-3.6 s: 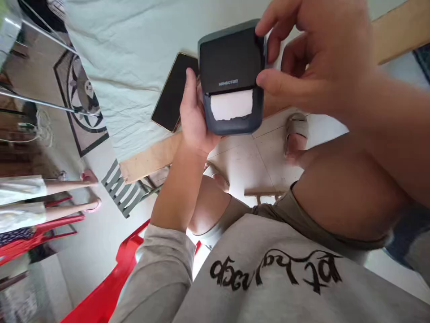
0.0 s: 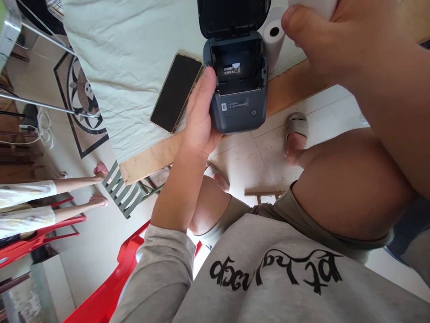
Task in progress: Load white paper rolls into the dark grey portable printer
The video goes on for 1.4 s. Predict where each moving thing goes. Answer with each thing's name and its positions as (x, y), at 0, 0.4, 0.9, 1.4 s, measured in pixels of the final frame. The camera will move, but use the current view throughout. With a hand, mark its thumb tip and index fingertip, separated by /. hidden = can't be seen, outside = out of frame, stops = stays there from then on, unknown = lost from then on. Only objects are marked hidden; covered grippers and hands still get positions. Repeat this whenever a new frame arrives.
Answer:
white paper roll with wide core: (313, 7) (301, 6) (298, 14) (308, 18)
left hand: (210, 65)/(234, 57) (211, 64)/(238, 62) (211, 65)/(242, 67) (210, 65)/(242, 65)
right hand: (286, 21)/outside (288, 20)/outside (299, 8)/(312, 3) (311, 38)/outside

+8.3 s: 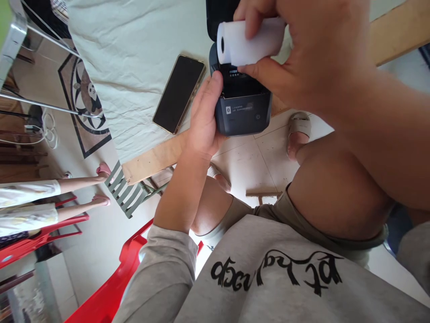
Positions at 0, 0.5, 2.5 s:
white paper roll with narrow core: (249, 41) (242, 50) hidden
left hand: (215, 64)/(233, 72) (217, 71)/(235, 76) (231, 76)/(235, 70)
right hand: (256, 58)/(245, 30) (246, 63)/(243, 50) (242, 84)/(243, 38)

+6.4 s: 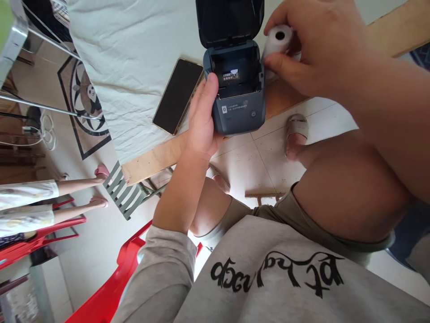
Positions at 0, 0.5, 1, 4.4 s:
white paper roll with wide core: (305, 23) (305, 23) (304, 22) (273, 28)
right hand: (269, 58)/(264, 30) (278, 61)/(263, 34) (315, 18)/outside (297, 41)/(250, 7)

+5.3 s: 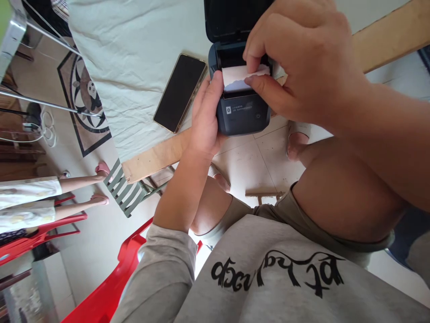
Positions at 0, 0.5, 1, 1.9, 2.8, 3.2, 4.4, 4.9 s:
dark grey portable printer: (240, 81) (239, 78) (242, 83) (240, 82) (244, 75) (246, 79) (233, 70) (236, 71)
white paper roll with wide core: (242, 77) (239, 82) hidden hidden (245, 82) (249, 76) outside (334, 13)
left hand: (222, 64)/(241, 74) (236, 88)/(222, 61) (243, 89)/(227, 67) (206, 70)/(240, 68) (211, 63)/(245, 59) (223, 69)/(237, 70) (204, 65)/(244, 64) (208, 64)/(246, 60)
right hand: (257, 76)/(246, 64) (249, 105)/(248, 97) (298, 23)/outside (267, 74)/(253, 38) (278, 56)/(274, 22) (280, 46)/(262, 45) outside unknown

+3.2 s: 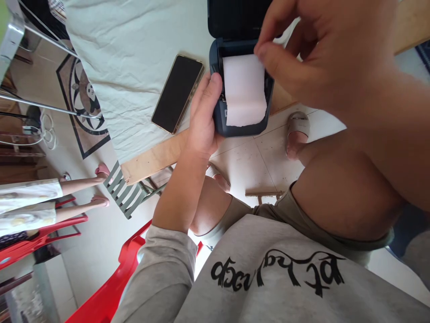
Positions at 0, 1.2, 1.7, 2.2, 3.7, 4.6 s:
dark grey portable printer: (242, 79) (229, 71) stops
white paper roll with wide core: (243, 76) outside (326, 12) (320, 26) hidden hidden
white paper roll with narrow core: (274, 47) (274, 47) (274, 47) (274, 47) (274, 42) (281, 28)
left hand: (219, 69)/(232, 70) (200, 65)/(239, 64) (203, 65)/(240, 61) (202, 65)/(240, 63) (203, 66)/(240, 66) (202, 66)/(237, 63)
right hand: (273, 46)/(257, 45) outside unknown

